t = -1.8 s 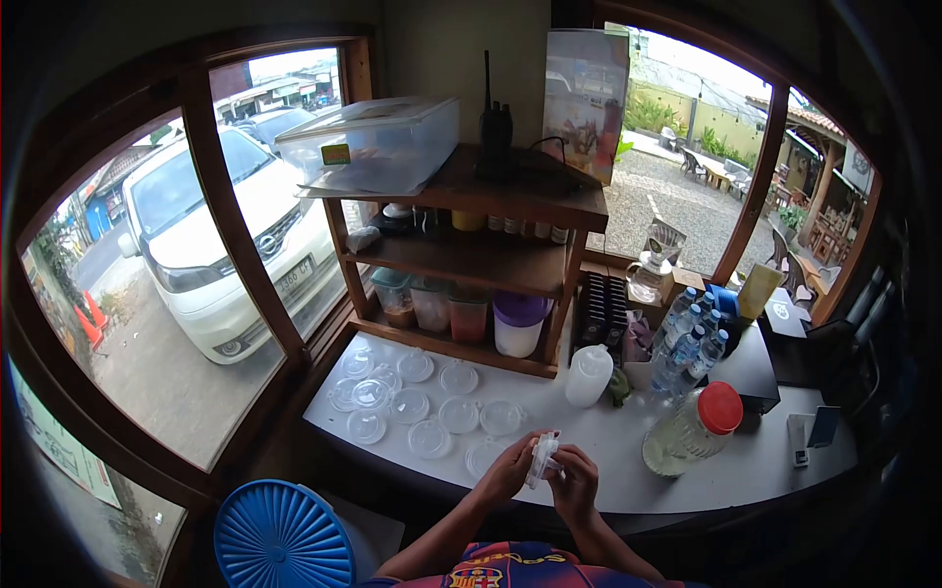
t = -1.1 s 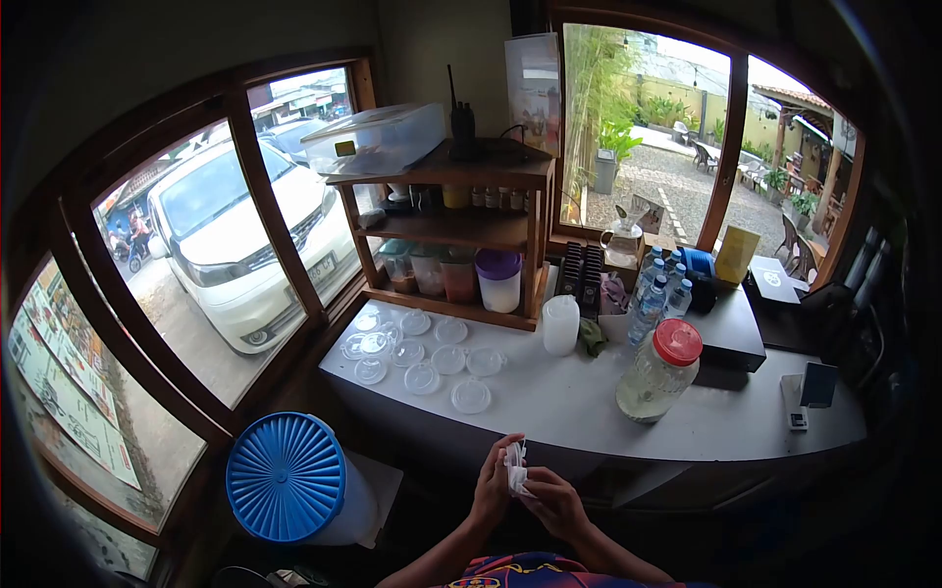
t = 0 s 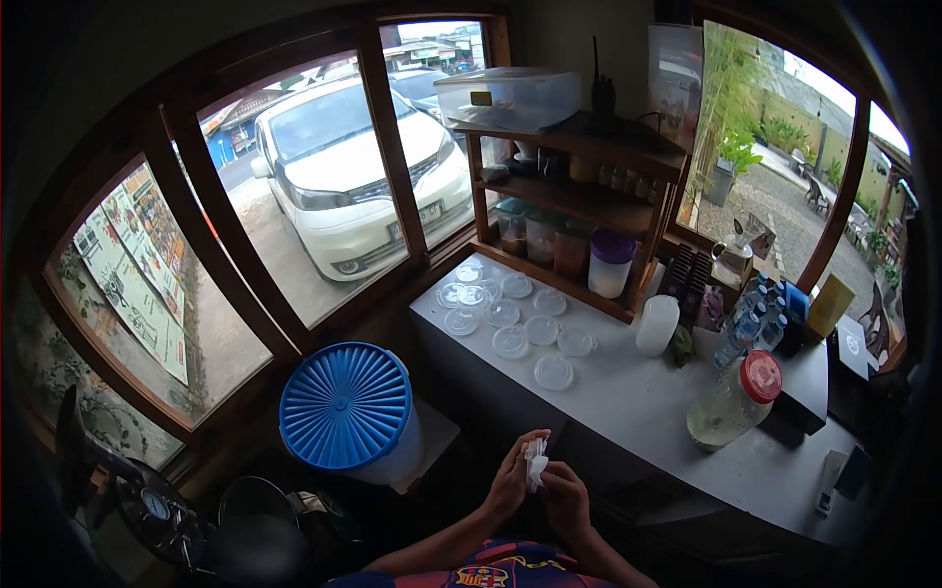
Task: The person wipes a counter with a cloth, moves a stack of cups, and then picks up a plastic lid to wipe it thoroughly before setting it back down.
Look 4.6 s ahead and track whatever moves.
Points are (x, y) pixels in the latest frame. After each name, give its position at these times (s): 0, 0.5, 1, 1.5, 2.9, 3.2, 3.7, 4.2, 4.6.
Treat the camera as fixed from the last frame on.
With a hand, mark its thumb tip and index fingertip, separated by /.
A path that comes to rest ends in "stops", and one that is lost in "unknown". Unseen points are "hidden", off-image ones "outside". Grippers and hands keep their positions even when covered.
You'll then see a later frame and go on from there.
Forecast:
white wiping tissue: (537, 467) (562, 379) (551, 332) (583, 316) (628, 356) (642, 370) (634, 380) (644, 361) (622, 395)
clear plastic cup lid: (533, 463) (557, 379) (550, 324) (579, 313) (627, 351) (639, 369) (625, 374) (621, 357) (606, 370)
left hand: (524, 443)/(545, 431) (550, 361)/(568, 354) (545, 312)/(561, 310) (575, 297)/(589, 298) (624, 335)/(636, 340) (636, 351)/(648, 357) (616, 360)/(613, 359) (613, 361)/(606, 345) (601, 372)/(595, 360)
right hand: (539, 486)/(534, 475) (559, 403)/(553, 390) (550, 351)/(548, 339) (581, 320)/(582, 312) (618, 370)/(622, 363) (638, 376)/(642, 369) (638, 387)/(636, 379) (642, 372)/(645, 358) (625, 405)/(621, 394)

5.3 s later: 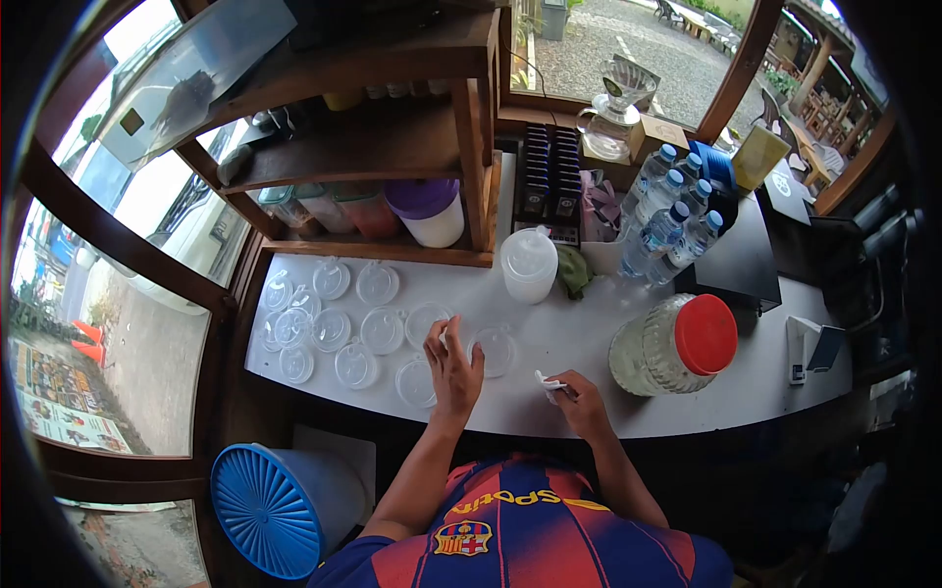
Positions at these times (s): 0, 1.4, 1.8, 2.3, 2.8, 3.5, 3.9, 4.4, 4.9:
white wiping tissue: (551, 387) (580, 384) (561, 397) (503, 406) (441, 452) (491, 396) (504, 379) (545, 363) (545, 383)
clear plastic cup lid: hidden (563, 343) (558, 383) (497, 396) (442, 439) (443, 406) (476, 373) (513, 367) (502, 339)
left hand: (478, 347)/(457, 317) (590, 380)/(543, 308) (594, 417)/(544, 345) (530, 433)/(487, 359) (467, 477)/(439, 408) (430, 443)/(413, 346) (452, 371)/(462, 330) (480, 375)/(482, 319) (462, 344)/(463, 300)
right hand: (557, 392)/(549, 382) (591, 384)/(583, 372) (602, 381)/(570, 393) (594, 384)/(503, 398) (519, 454)/(438, 450) (494, 415)/(494, 404) (491, 427)/(490, 415) (542, 392)/(546, 377) (569, 394)/(561, 377)

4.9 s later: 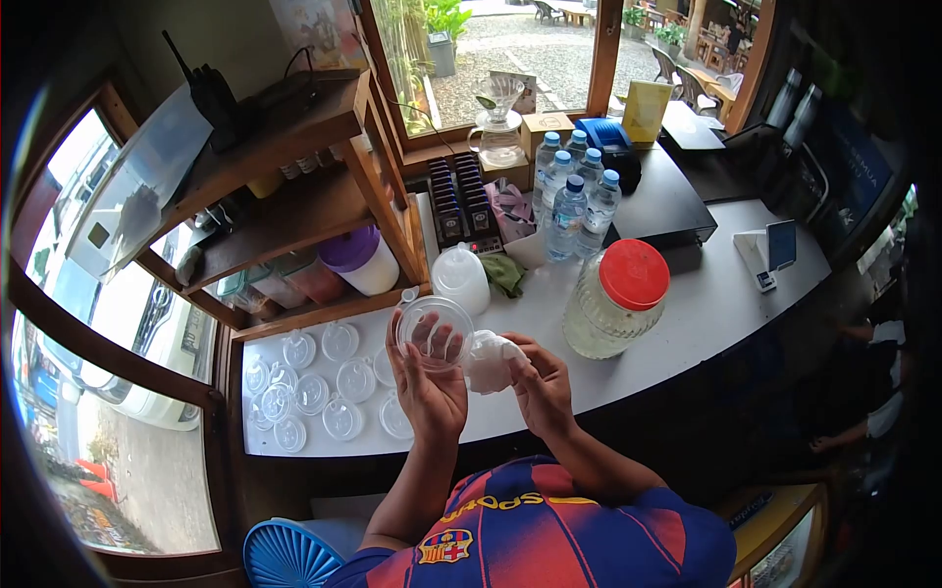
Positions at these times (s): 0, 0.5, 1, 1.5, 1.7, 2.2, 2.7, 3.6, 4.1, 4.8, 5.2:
white wiping tissue: (489, 362) (495, 364) (516, 342) (497, 359) (487, 361) (498, 357) (490, 371) (516, 373) (539, 364) (517, 392) (533, 393)
clear plastic cup lid: (436, 334) (455, 339) (444, 338) (456, 340) (447, 344) (463, 357) (461, 358) (476, 358) (482, 367) (498, 389) (494, 437)
left hand: (401, 345)/(395, 313) (442, 353)/(423, 319) (414, 348)/(413, 319) (433, 363)/(444, 327) (435, 371)/(434, 333) (451, 386)/(455, 346) (444, 386)/(452, 347) (465, 384)/(467, 349) (471, 396)/(470, 364) (517, 415)/(498, 384) (489, 479)/(478, 447)
right hand: (514, 364)/(502, 353) (492, 356)/(495, 338) (527, 330)/(529, 314) (485, 384)/(495, 361) (482, 389)/(486, 370) (490, 364)/(496, 343) (485, 367)/(484, 348) (508, 364)/(514, 353) (529, 346)/(539, 341) (528, 411)/(518, 366) (547, 393)/(525, 380)

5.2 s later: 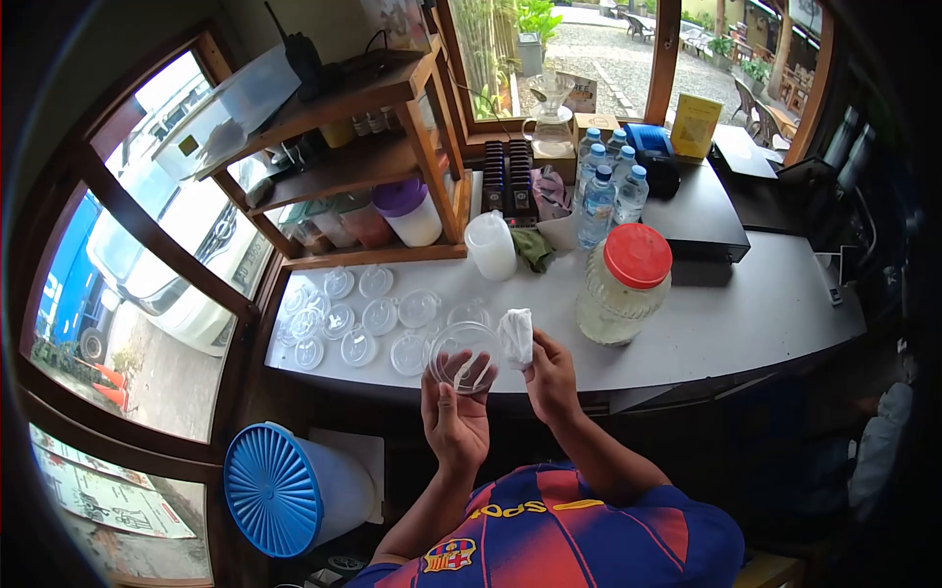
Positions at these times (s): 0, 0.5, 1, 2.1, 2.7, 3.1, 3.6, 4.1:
white wiping tissue: (517, 337) (481, 432) (517, 382) (529, 334) (523, 340) (524, 339) (505, 332) (533, 392)
clear plastic cup lid: (467, 359) (463, 410) (490, 395) (459, 358) stops
clear plastic cup lid: hidden hidden hidden hidden (493, 221) (483, 239) (475, 309) (462, 404)
left hand: (444, 384)/(445, 355) (425, 419)/(439, 416) (457, 389)/(471, 387) (478, 307)/(445, 287) (513, 234)/(474, 205) (472, 236)/(458, 224) (459, 313)/(444, 301) (443, 412)/(440, 406)
right hand: (528, 339)/(512, 324) (486, 438)/(472, 426) (521, 371)/(506, 373) (536, 336)/(525, 334) (531, 342)/(522, 340) (532, 342)/(524, 338) (512, 336)/(500, 324) (550, 381)/(526, 380)

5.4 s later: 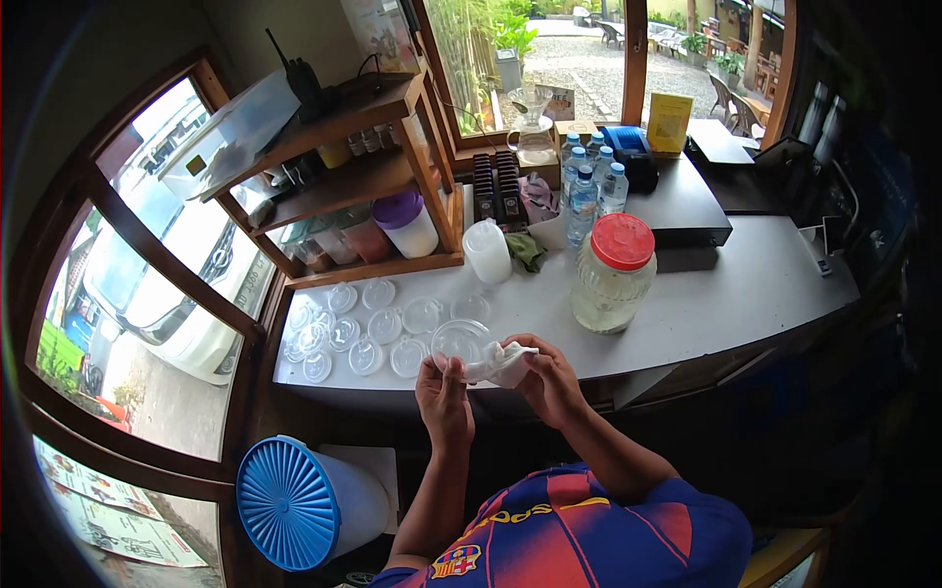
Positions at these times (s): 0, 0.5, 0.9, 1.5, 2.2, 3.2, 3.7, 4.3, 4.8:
white wiping tissue: (503, 365) (511, 329) (525, 292) (488, 283) (491, 377) (489, 364) (508, 347) (524, 324) (501, 312)
clear plastic cup lid: (464, 351) (506, 294) (497, 275) (486, 288) (428, 360) (482, 352) (503, 342) (517, 317) (447, 331)
left hand: (450, 361)/(446, 362) (487, 295)/(487, 298) (484, 284)/(479, 291) (464, 301)/(465, 291) (401, 375)/(409, 360) (454, 353)/(468, 328) (496, 336)/(498, 324) (549, 335)/(507, 295) (449, 333)/(428, 316)
right hand: (524, 350)/(506, 347) (534, 312)/(493, 317) (546, 285)/(526, 274) (497, 335)/(480, 309) (497, 383)/(488, 372) (491, 379)/(483, 360) (507, 375)/(505, 366) (534, 325)/(525, 314) (512, 314)/(506, 305)

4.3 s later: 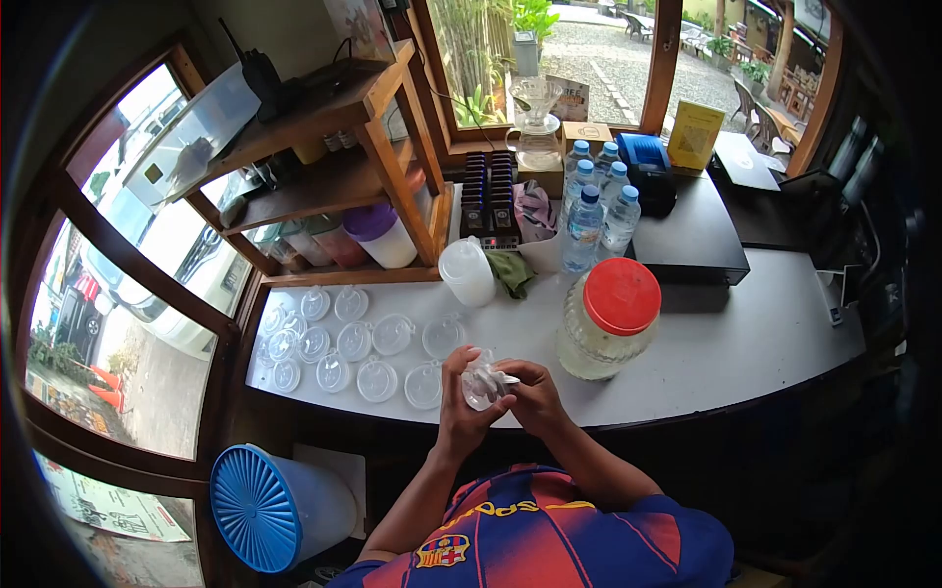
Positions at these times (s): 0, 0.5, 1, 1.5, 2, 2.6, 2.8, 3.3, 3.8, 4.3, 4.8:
white wiping tissue: (490, 384) (470, 359) (389, 385) (473, 377) (485, 373) (509, 336) (503, 333) (476, 364) (515, 393) (509, 382) (497, 377)
clear plastic cup lid: (480, 382) (372, 382) (340, 386) (408, 361) (476, 362) (469, 348) (446, 358) (470, 379) (478, 389) (464, 376) (464, 376)
left hand: (517, 401)/(474, 350) (405, 386)/(387, 357) (369, 390)/(373, 373) (405, 365)/(414, 357) (449, 378)/(458, 374) (438, 364)/(448, 349) (414, 362)/(429, 356) (430, 357)/(440, 356) (452, 373)/(460, 374) (435, 378)/(435, 366) (466, 345)/(462, 331)
right hand: (502, 386)/(494, 372) (481, 364)/(476, 352) (402, 406)/(393, 384) (477, 390)/(474, 372) (528, 347)/(478, 368) (527, 326)/(513, 320) (503, 341)/(501, 320) (486, 375)/(476, 362) (513, 389)/(508, 379) (512, 382)/(507, 378) (499, 374)/(488, 370)

